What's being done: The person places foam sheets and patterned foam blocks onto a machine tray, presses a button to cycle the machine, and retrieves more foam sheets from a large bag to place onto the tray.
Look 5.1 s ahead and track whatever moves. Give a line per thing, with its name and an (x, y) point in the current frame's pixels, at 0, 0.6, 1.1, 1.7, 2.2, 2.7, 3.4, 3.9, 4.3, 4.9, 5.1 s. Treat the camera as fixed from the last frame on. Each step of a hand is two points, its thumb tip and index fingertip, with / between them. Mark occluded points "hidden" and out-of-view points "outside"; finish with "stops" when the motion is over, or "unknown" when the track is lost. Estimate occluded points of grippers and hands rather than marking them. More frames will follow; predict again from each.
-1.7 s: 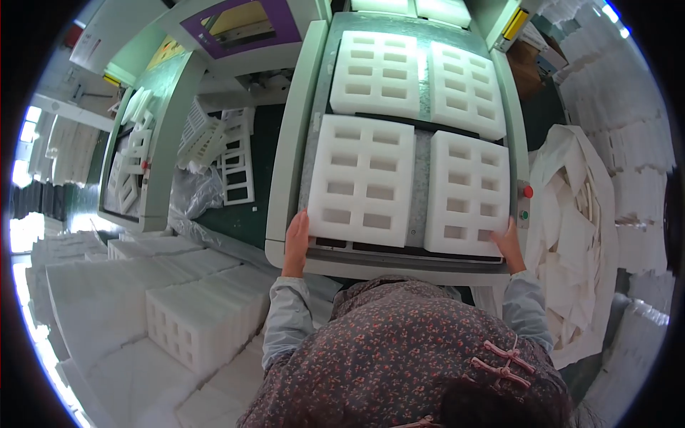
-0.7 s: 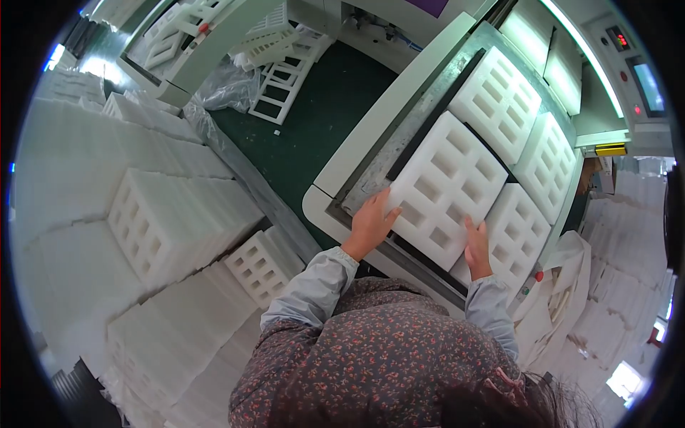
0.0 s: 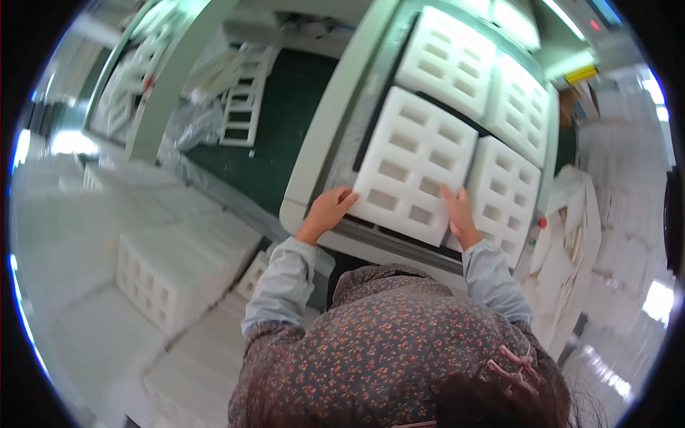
white foam block with eight slots: (415, 166) (401, 163) (396, 162) (389, 161) stops
white foam block with eight slots: (504, 199) (504, 199) (504, 199) (499, 204) (491, 206) (493, 209) (490, 206) (492, 205) (494, 208) stops
left hand: (355, 198)/(352, 197) (400, 171)/(400, 145) (397, 170)/(403, 149) (504, 143)/(492, 136) (505, 144)/(490, 145) (510, 153)/(491, 148) (478, 187)/(473, 193) (483, 182)/(474, 186) (482, 188)/(473, 184) (504, 91)/(492, 93) (501, 94)/(491, 99)
right hand: (447, 190)/(447, 186) (470, 138)/(478, 137) (460, 127)/(467, 131) (523, 260)/(538, 255) (511, 272)/(515, 268) (510, 274)/(509, 270) (513, 260)/(506, 259) (516, 255)/(515, 249) (518, 254)/(512, 250) (542, 155)/(545, 144) (551, 136)/(551, 137)

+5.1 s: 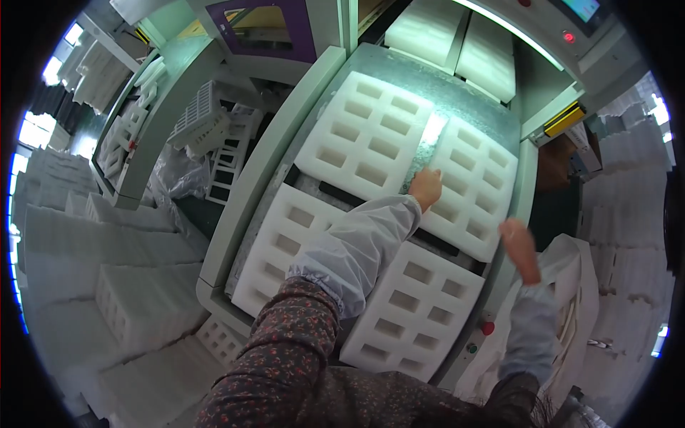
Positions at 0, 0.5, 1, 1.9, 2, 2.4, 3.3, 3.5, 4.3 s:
left hand: (438, 172)/(430, 179) (439, 173)/(432, 179) (439, 173)/(432, 177) (438, 191)/(430, 195) (437, 190)/(430, 194) (430, 184)/(422, 191) (436, 188)/(427, 193) stops
right hand: (503, 222)/(505, 222) (472, 122)/(477, 136) (468, 120)/(475, 135) (490, 247)/(496, 225) (490, 246)/(499, 225) (494, 243)/(505, 233) (494, 243)/(503, 230) (509, 216)/(517, 204) (478, 124)/(487, 142)

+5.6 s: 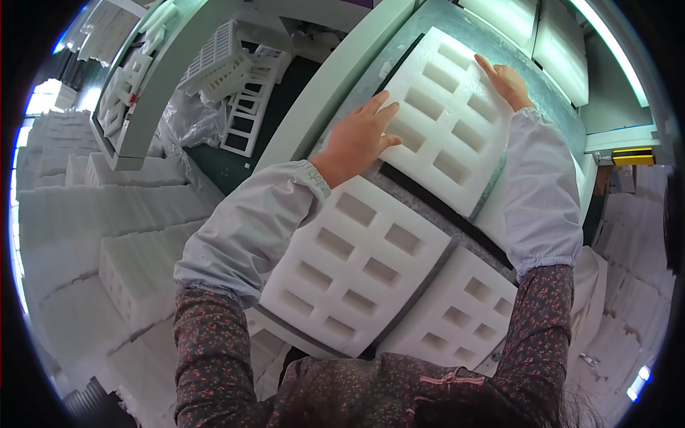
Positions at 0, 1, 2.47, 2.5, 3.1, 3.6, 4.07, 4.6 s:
white foam block with eight slots: (444, 118) (448, 118) (460, 127) (460, 127) (460, 127) hidden hidden hidden
left hand: (396, 142)/(393, 108) (395, 140)/(383, 95) (215, 268)/(210, 262) (214, 270)/(209, 263) (197, 302)/(196, 294) (187, 301)/(188, 295) (187, 305)/(190, 298) unknown
right hand: (478, 59)/(491, 79) (503, 109)/(506, 122) outside outside outside outside outside outside

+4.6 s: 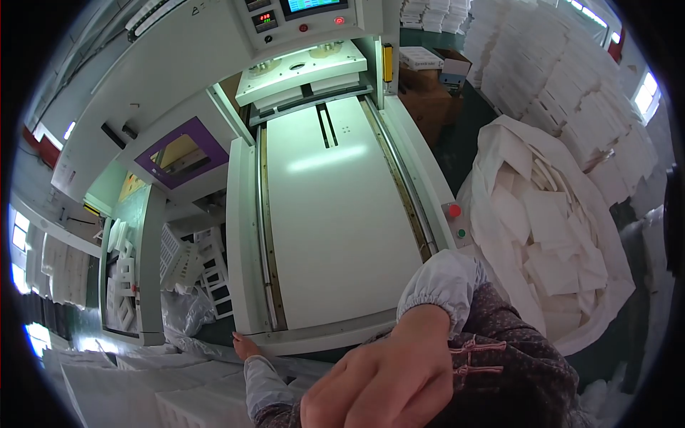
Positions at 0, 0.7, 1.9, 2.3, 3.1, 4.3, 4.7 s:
right hand: outside (321, 339)/(311, 346) (277, 382)/(258, 389) (245, 403)/(227, 411) (249, 423)/outside (517, 274)/(515, 274) (566, 250)/(563, 262)

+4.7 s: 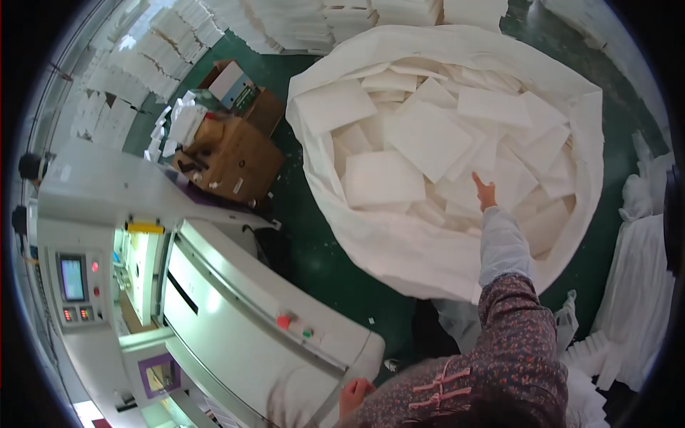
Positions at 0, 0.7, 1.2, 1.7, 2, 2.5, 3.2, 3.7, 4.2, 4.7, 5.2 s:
stack of white foam sheets: (430, 137) (412, 126) (417, 110) (359, 218) (272, 305) (228, 420) outside outside outside outside outside
left hand: (366, 384)/(372, 389) (365, 349)/(369, 348) (372, 329)/(377, 332) (352, 298)/(348, 276) (281, 381)/(292, 359) outside outside outside outside outside outside
right hand: (474, 175)/(482, 182) (436, 133)/(449, 149) (452, 129)/(445, 130) (435, 264)/(425, 252) (383, 357)/(378, 337) outside outside/(251, 425) outside outside outside outside/(228, 421)

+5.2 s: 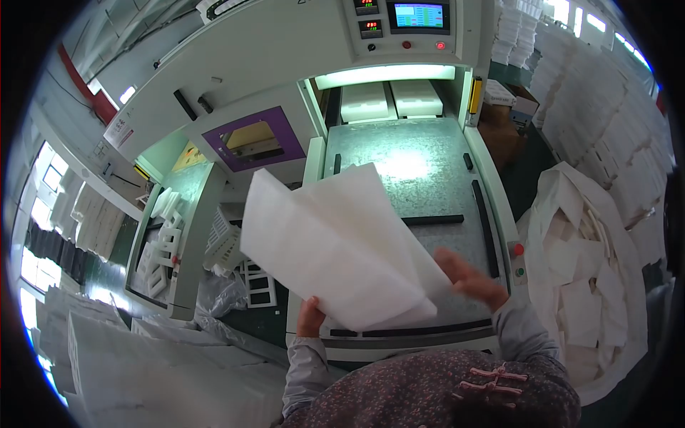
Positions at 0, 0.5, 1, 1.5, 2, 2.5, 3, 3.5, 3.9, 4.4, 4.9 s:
stack of white foam sheets: (337, 251) (372, 264) (369, 234) (343, 205) (323, 221) (255, 263) (294, 240) (325, 221) (354, 217) (325, 240) (331, 241)
white foam sheet: hidden hidden hidden (352, 201) (336, 213) (375, 188) (367, 188) stops
white foam sheet: hidden hidden hidden hidden hidden hidden hidden hidden (363, 207) (437, 183) (442, 184)
left hand: (314, 296)/(321, 279) (353, 305)/(342, 277) (337, 261)/(337, 252) (334, 241)/(317, 238) (295, 258)/(293, 251) (243, 293)/(244, 293) (273, 276)/(278, 275) (324, 244)/(310, 248) (324, 253)/(321, 245) (305, 263)/(301, 262) (303, 269)/(305, 267)
right hand: (454, 288)/(438, 252) (416, 286)/(415, 249) (412, 252)/(414, 232) (397, 240)/(405, 208) (388, 210)/(386, 198) (397, 185)/(402, 177) (379, 194)/(387, 181) (381, 256)/(375, 236) (412, 200)/(415, 179) (455, 181)/(461, 171) (446, 197)/(450, 188)

